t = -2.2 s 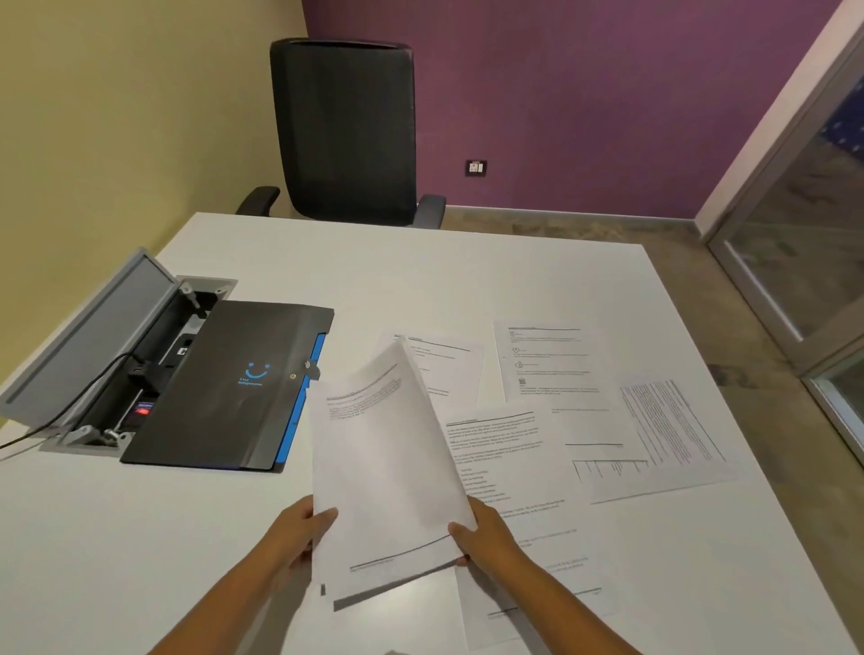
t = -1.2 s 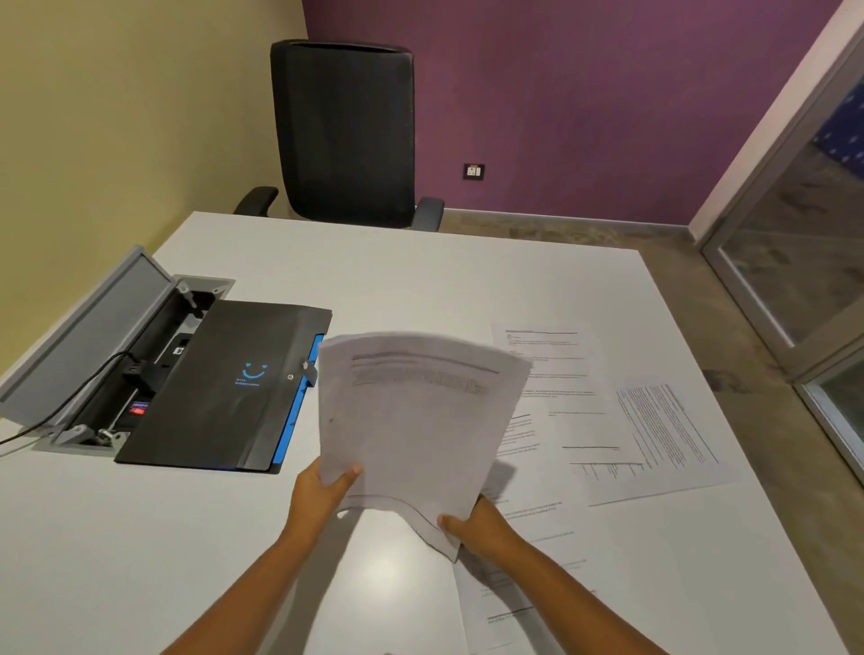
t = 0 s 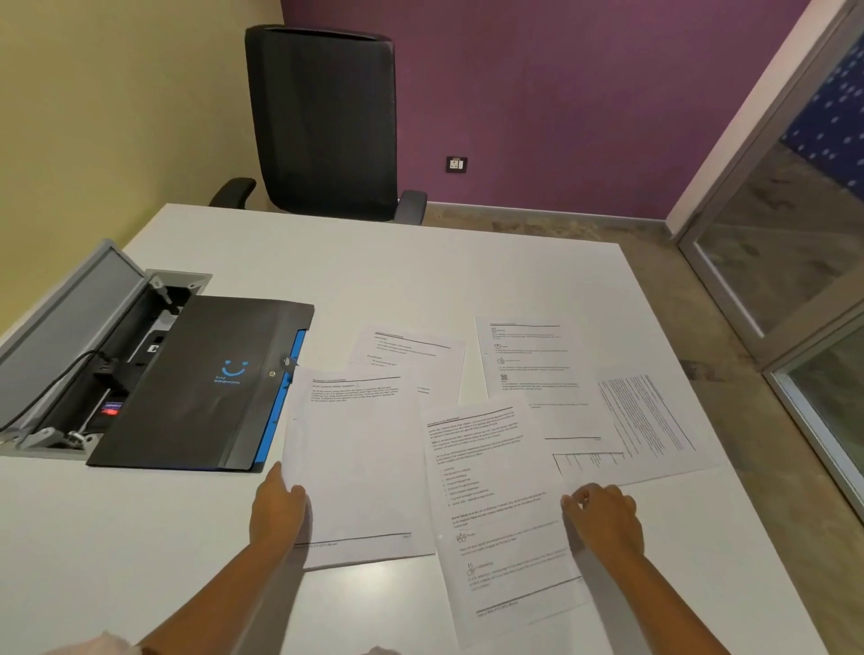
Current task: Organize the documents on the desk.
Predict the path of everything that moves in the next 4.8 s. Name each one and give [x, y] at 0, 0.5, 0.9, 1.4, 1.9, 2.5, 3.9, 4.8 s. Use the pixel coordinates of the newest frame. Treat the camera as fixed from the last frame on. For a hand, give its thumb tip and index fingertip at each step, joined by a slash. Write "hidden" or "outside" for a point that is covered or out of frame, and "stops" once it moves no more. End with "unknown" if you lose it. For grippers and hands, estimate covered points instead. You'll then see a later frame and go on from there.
printed sheet with bullet list: [499, 511] [516, 464] [515, 401] [440, 469] [419, 457] [426, 441] hidden hidden
printed sheet with icons: [540, 380] [540, 380] [540, 380] [540, 380] [540, 380] [540, 380] [432, 451] [471, 427]
left hand: [295, 486]/[279, 472] [315, 465]/[290, 444] [381, 432]/[393, 444] [363, 466]/[385, 480] [343, 489]/[351, 488] [347, 487]/[356, 488] [397, 498]/[401, 490] [417, 421]/[416, 399]
right hand: [568, 491]/[578, 492] [586, 454]/[588, 459] [574, 426]/[571, 420] [507, 473]/[492, 480] [530, 460]/[518, 460] [534, 450]/[516, 444] [407, 545]/[401, 579] [512, 415]/[523, 392]

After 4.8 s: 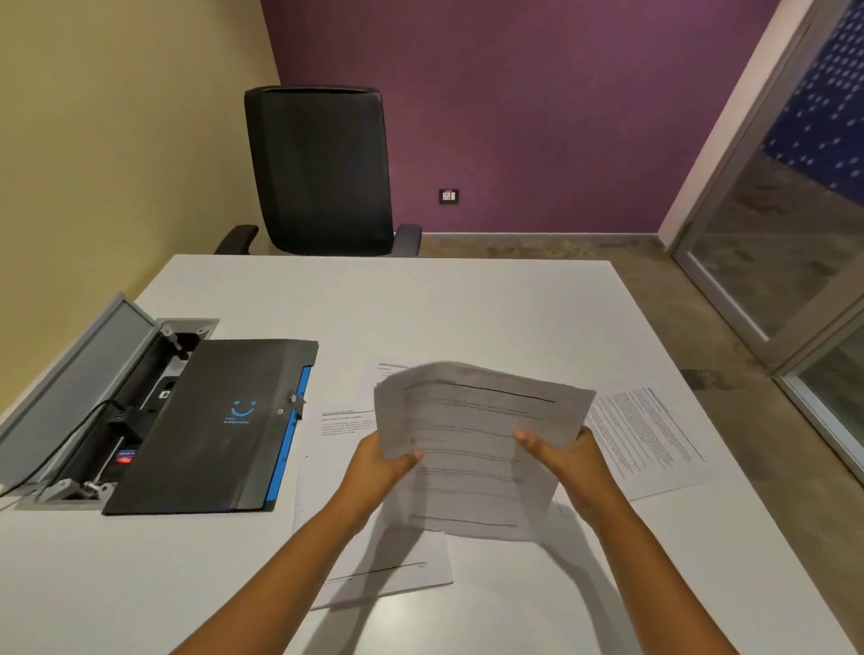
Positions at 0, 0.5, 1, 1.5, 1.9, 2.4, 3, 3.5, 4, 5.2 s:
stack of printed papers: [354, 497] [354, 497] [354, 497] [354, 497] [354, 497] [392, 472] [418, 406] [416, 414] [420, 432] [352, 484]
printed sheet with icons: [473, 450] [478, 451] [475, 451] [443, 453] [383, 480] [402, 473] [428, 417] [427, 429] [421, 441] [353, 487]
printed sheet with diagram: [391, 370] [391, 370] [391, 370] [391, 370] [391, 370] [391, 370] [391, 370] [391, 370] [391, 370] [489, 474]
left hand: [422, 448]/[420, 426] [428, 438]/[428, 416] [418, 483]/[420, 458] [381, 488]/[379, 484] [305, 515]/[272, 510] [345, 521]/[345, 514] [379, 479]/[376, 453] [389, 452]/[379, 413] [387, 482]/[384, 452] [316, 525]/[300, 504]
right hand: [513, 435]/[522, 412] [529, 430]/[531, 398] [510, 463]/[516, 440] [492, 466]/[494, 452] [448, 497]/[467, 478] [452, 529]/[465, 536] [474, 480]/[481, 450] [468, 461]/[473, 429] [467, 502]/[470, 494] [543, 527]/[567, 495]

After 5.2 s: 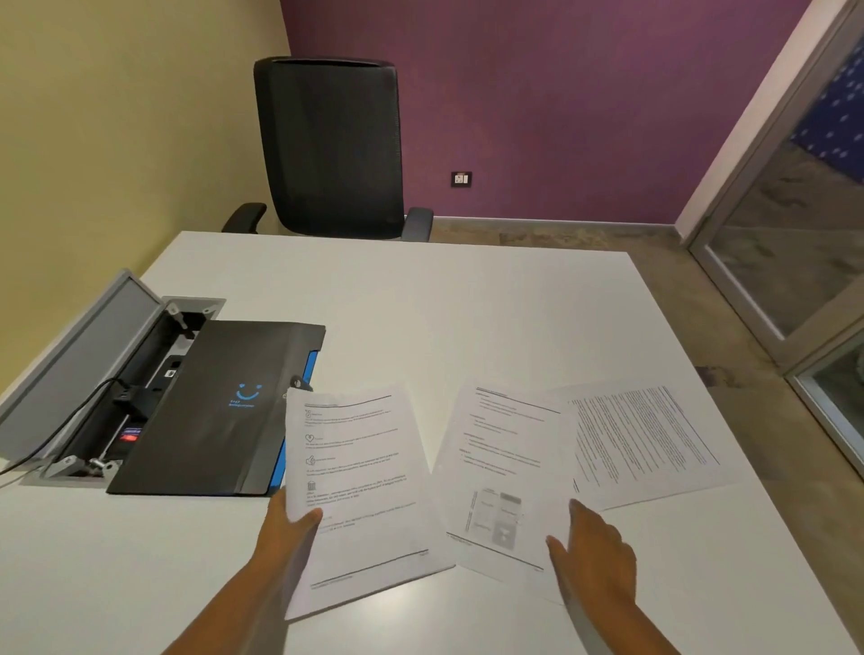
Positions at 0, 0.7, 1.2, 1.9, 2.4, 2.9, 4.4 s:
stack of printed papers: [362, 493] [398, 481] [398, 472] stops
printed sheet with icons: [362, 493] [398, 481] [399, 468] stops
printed sheet with diagram: [504, 479] [513, 474] [523, 475] [519, 418] [463, 486] [461, 485] [419, 458]
printed sheet with dense text: [632, 439] [632, 439] [632, 439] [632, 439] [632, 439] [626, 436] [484, 501]
left hand: [320, 513]/[304, 491] [338, 493]/[330, 463] [351, 478]/[336, 455] [388, 454]/[387, 451] [403, 528]/[410, 517] [392, 530]/[387, 489] [396, 495]/[405, 501]
right hand: [550, 526]/[576, 494] [544, 523]/[583, 480] [562, 509]/[582, 487] [584, 475]/[580, 459] [557, 511]/[560, 495] [566, 523]/[574, 488] [520, 587]/[517, 604]

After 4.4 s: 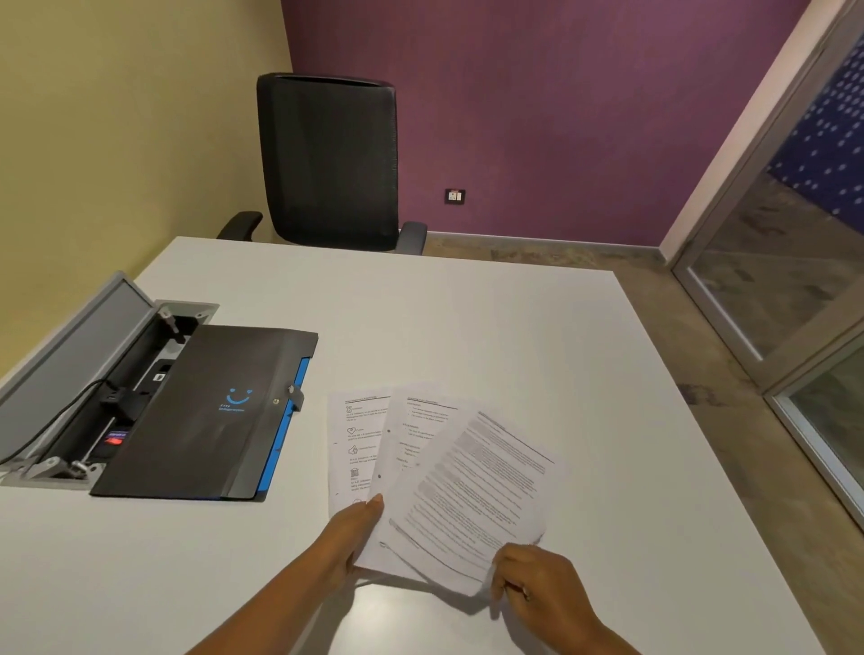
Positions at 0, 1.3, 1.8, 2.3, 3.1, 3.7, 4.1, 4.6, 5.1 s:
stack of printed papers: [354, 466] [354, 466] [354, 466] [354, 466] [416, 474] [445, 435] [460, 404] [447, 416] [445, 430]
printed sheet with dense text: [473, 497] [482, 450] [474, 454] [443, 436] [421, 469] [452, 435] [460, 404] [448, 416] [446, 431]
left hand: [385, 500]/[393, 506] [431, 435]/[425, 407] [423, 466]/[427, 447] [389, 475]/[383, 460] [371, 520]/[374, 498] [371, 467]/[387, 443] [367, 447]/[381, 422] [397, 381]/[392, 363] [408, 417]/[407, 407]
right hand: [505, 592]/[502, 608] [534, 470]/[542, 454] [512, 493]/[518, 482] [490, 487]/[492, 469] [473, 517]/[478, 523] [468, 479]/[464, 457] [482, 438]/[495, 409] [485, 404]/[492, 384] [474, 428]/[480, 416]

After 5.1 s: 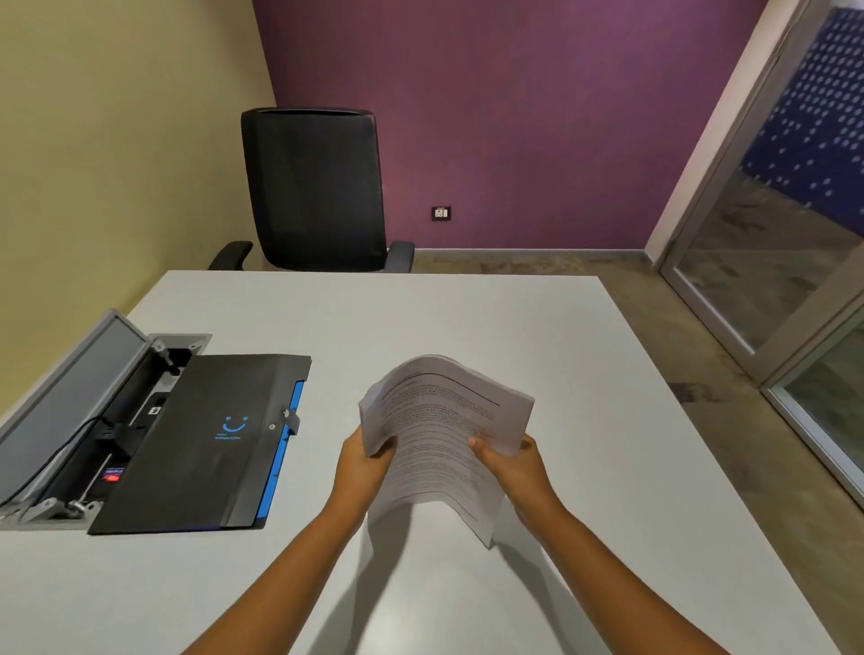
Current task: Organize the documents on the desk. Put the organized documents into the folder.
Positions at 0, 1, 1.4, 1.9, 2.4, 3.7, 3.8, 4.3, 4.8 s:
stack of printed papers: [439, 443] [431, 469] [433, 471] [441, 468] [529, 459] [533, 463] [533, 463] [533, 463] [526, 457]
printed sheet with dense text: [439, 443] [431, 469] [432, 471] [441, 468] [529, 459] [533, 463] [533, 463] [533, 463] [526, 457]
black and blue smiley folder: [209, 439] [209, 439] [209, 439] [209, 439] [209, 439] [212, 430] [231, 434] [346, 456] [345, 452]
left hand: [400, 432]/[399, 423] [384, 532]/[350, 486] [368, 554]/[365, 542] [378, 563]/[362, 531] [375, 563]/[345, 511] [249, 494]/[240, 458] [271, 484]/[264, 447] [394, 532]/[381, 481] [379, 516]/[373, 466]
right hand: [466, 438]/[470, 426] [483, 532]/[489, 508] [482, 546]/[485, 523] [497, 540]/[499, 522] [587, 540]/[586, 526] [622, 537]/[634, 547] [616, 535]/[634, 545] [591, 530]/[599, 547] [585, 542]/[577, 518]

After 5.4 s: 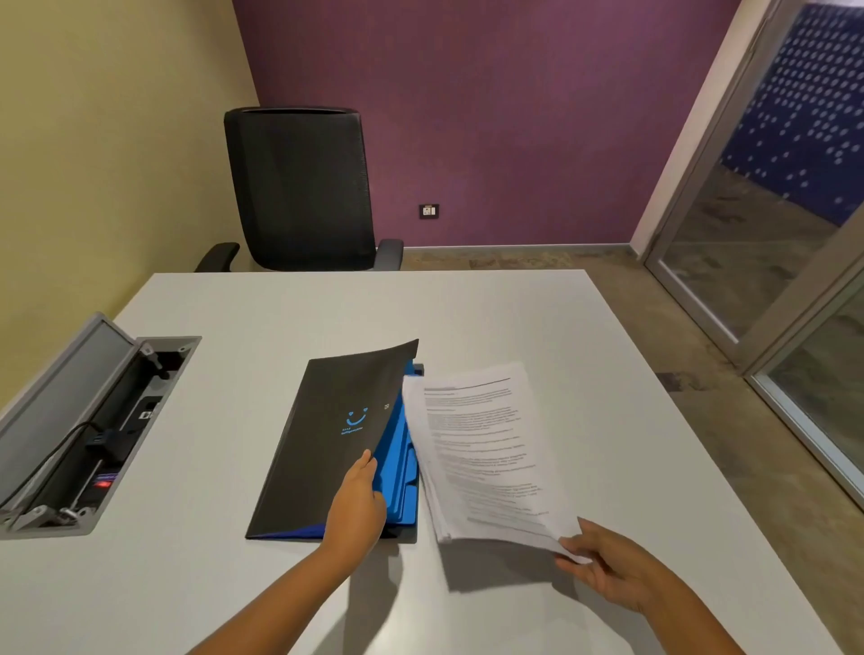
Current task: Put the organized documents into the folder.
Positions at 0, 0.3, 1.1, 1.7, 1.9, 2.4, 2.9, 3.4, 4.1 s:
stack of printed papers: [483, 456] [475, 453] [458, 453] hidden hidden hidden hidden hidden hidden
black and blue smiley folder: [340, 443] [340, 446] [397, 471] [408, 502] [409, 505] [406, 502] [404, 491] [416, 504] [420, 502]
left hand: [370, 488]/[371, 450] [377, 492]/[378, 452] [439, 513]/[439, 475] [454, 572]/[485, 537] [388, 569]/[391, 515] [336, 525]/[327, 519] [336, 502]/[335, 499] [345, 513]/[337, 491] [374, 570]/[341, 495]
right hand: [558, 552]/[547, 528] [547, 530]/[538, 509] [445, 520]/[440, 500] [453, 524]/[445, 525] [467, 539]/[476, 492] [466, 530]/[479, 487] [455, 498]/[460, 473] [470, 497]/[460, 510] [505, 476]/[507, 505]

